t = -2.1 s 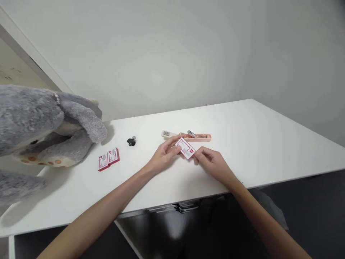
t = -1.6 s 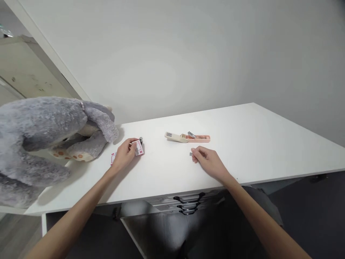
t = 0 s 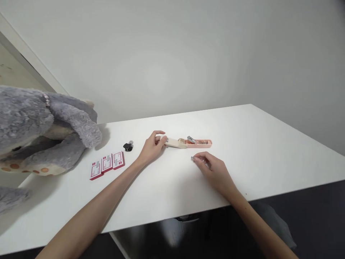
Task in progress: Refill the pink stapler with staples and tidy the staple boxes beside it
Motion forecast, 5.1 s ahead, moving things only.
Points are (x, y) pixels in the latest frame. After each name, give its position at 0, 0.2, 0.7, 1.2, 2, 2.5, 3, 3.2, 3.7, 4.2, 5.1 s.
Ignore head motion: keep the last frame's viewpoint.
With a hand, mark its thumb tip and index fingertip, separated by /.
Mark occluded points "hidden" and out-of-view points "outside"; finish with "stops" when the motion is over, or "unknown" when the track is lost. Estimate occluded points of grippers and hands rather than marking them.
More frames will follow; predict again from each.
pink and cream stapler: (187, 144) (186, 144) (178, 142) (177, 138) (177, 139) (176, 139) (175, 138) (175, 134) (177, 135) (183, 138) (179, 141)
small silver staple strip: (192, 158) (195, 156) (191, 125) (189, 126) (184, 133) (181, 134) hidden hidden hidden hidden hidden
left hand: (167, 137)/(165, 135) (166, 137)/(165, 136) (159, 134)/(162, 136) (158, 132)/(160, 135) (159, 132)/(160, 135) (159, 133)/(161, 136) (155, 132)/(157, 135) (153, 131)/(155, 134) (159, 133)/(160, 135) (171, 140)/(168, 139) (175, 146)/(171, 143)
right hand: (196, 158)/(194, 160) (199, 154)/(197, 160) (193, 125)/(191, 128) (191, 127)/(189, 127) (186, 134)/(183, 135) (184, 135)/(181, 136) (185, 135)/(184, 131) (188, 130)/(191, 124) (190, 128)/(191, 126) (187, 132)/(186, 126) (179, 141)/(178, 135)

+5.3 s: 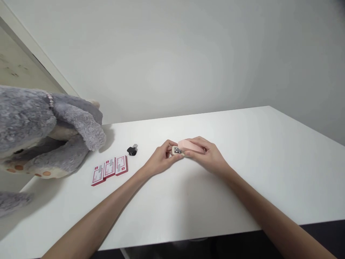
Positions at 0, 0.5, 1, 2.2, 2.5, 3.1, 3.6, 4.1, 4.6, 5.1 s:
pink and cream stapler: (188, 147) (190, 149) (189, 150) (198, 168) (201, 170) (202, 171) stops
red and white staple box: (121, 165) (121, 165) (121, 165) (134, 183) (167, 197) (195, 205) (226, 237) stops
red and white staple box: (109, 168) (109, 168) (109, 168) (118, 184) (148, 191) (155, 195) (161, 199) (189, 215) (231, 238) (231, 238)
red and white staple box: (98, 175) (98, 175) (98, 175) (104, 180) (134, 180) (139, 175) (139, 175) (139, 175) (139, 175) (139, 179)
left hand: (184, 155)/(179, 150) (185, 158)/(181, 151) (185, 160)/(183, 153) (139, 192)/(140, 171) (166, 198)/(168, 173) (183, 188)/(177, 156) (170, 190)/(165, 156) (180, 193)/(172, 159) (186, 196)/(181, 155) (149, 190)/(148, 162)
right hand: (186, 152)/(183, 143) (186, 151)/(183, 143) (185, 154)/(183, 145) (199, 182)/(198, 157) (196, 189)/(201, 158) (196, 190)/(203, 155) (207, 177)/(201, 157) (208, 176)/(200, 158) (209, 175)/(200, 158) (209, 175)/(198, 160)

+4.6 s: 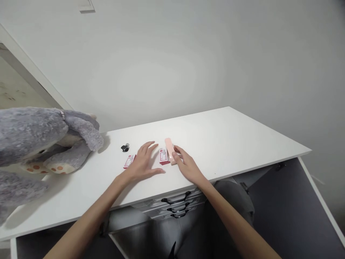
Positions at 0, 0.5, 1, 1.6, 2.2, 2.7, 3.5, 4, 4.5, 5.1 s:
red and white staple box: (129, 161) (130, 163) (161, 153) stops
black binder clips: (125, 148) (125, 148) (125, 148) (125, 148) (125, 148) (125, 148) (126, 148) (141, 148) (161, 145) (162, 146)
left hand: (163, 171)/(158, 145) (137, 171)/(136, 153) (170, 163)/(162, 139) (156, 154)/(159, 147) (157, 154)/(158, 148) (155, 154)/(155, 148) (134, 152)/(130, 144) (135, 156)/(142, 145) (154, 151)/(166, 146) (129, 151)/(133, 145)

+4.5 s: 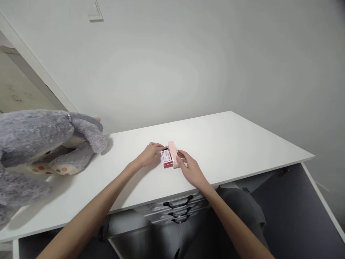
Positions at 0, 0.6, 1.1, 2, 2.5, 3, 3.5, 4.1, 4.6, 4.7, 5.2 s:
pink and cream stapler: (174, 154) (174, 154) (174, 154) (176, 156) (189, 150) (207, 140) (214, 137) stops
red and white staple box: (168, 166) (168, 166) (168, 166) (171, 169) (185, 163) (204, 151) (211, 148) stops
red and white staple box: (168, 163) (168, 163) (168, 163) (172, 167) (186, 161) (206, 150) (212, 147) stops
red and white staple box: (167, 156) (167, 156) (167, 156) (170, 161) (184, 156) (205, 145) (212, 142) stops
black binder clips: (164, 148) (165, 149) (165, 149) (168, 151) (176, 148) (193, 140) (201, 137) stops
left hand: (157, 154)/(169, 149) (132, 153)/(136, 148) (129, 151)/(134, 147) (131, 151)/(136, 149) (132, 151)/(136, 149) (132, 149)/(136, 148) (134, 148)/(136, 148) (135, 148)/(137, 147) stops
right hand: (178, 156)/(176, 151) (178, 157)/(176, 151) (175, 160)/(175, 153) (146, 160)/(150, 150) (161, 158)/(164, 147) (182, 149)/(184, 138) (183, 141)/(188, 133) (187, 140)/(192, 132) (181, 147)/(182, 141) (180, 148)/(181, 141) (178, 154)/(179, 145)

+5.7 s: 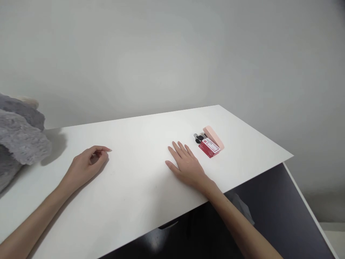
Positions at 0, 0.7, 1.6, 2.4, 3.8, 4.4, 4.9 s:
pink and cream stapler: (213, 138) (213, 138) (213, 138) (213, 138) (213, 139) (207, 140) (183, 147)
red and white staple box: (209, 153) (209, 153) (209, 153) (209, 153) (209, 154) (203, 155) (180, 164)
red and white staple box: (209, 150) (209, 150) (209, 150) (209, 150) (209, 152) (203, 154) (179, 162)
red and white staple box: (211, 145) (211, 145) (211, 145) (211, 145) (212, 146) (204, 148) (181, 155)
black binder clips: (199, 138) (199, 138) (199, 138) (199, 138) (200, 140) (195, 141) (172, 146)
left hand: (108, 156)/(109, 152) (106, 157)/(109, 153) (107, 153)/(107, 154) (108, 156)/(105, 160) unknown
right hand: (167, 162)/(168, 148) (168, 162)/(169, 149) (168, 160)/(168, 148) (169, 161)/(169, 149) (224, 139)/(219, 137) (211, 143)/(207, 141) (187, 149)/(183, 146)

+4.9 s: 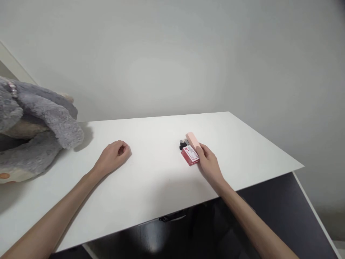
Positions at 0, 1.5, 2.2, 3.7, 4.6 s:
pink and cream stapler: (195, 145) (172, 151) stops
red and white staple box: (190, 161) (166, 169) (106, 165) hidden (110, 155)
red and white staple box: (190, 158) (165, 167) (105, 161) hidden (107, 166)
red and white staple box: (191, 153) (164, 161) (104, 155) hidden (94, 175)
black binder clips: (183, 145) (159, 152) (159, 152) (127, 147) (116, 147)
left hand: (129, 151)/(126, 154) (164, 172)/(154, 157) (108, 170)/(86, 157) (132, 158)/(130, 145) (171, 154)/(170, 151)
right hand: (198, 147)/(194, 145) (173, 140)/(169, 139) (178, 143)/(174, 143) (183, 150)/(179, 150) (176, 155)/(174, 150)

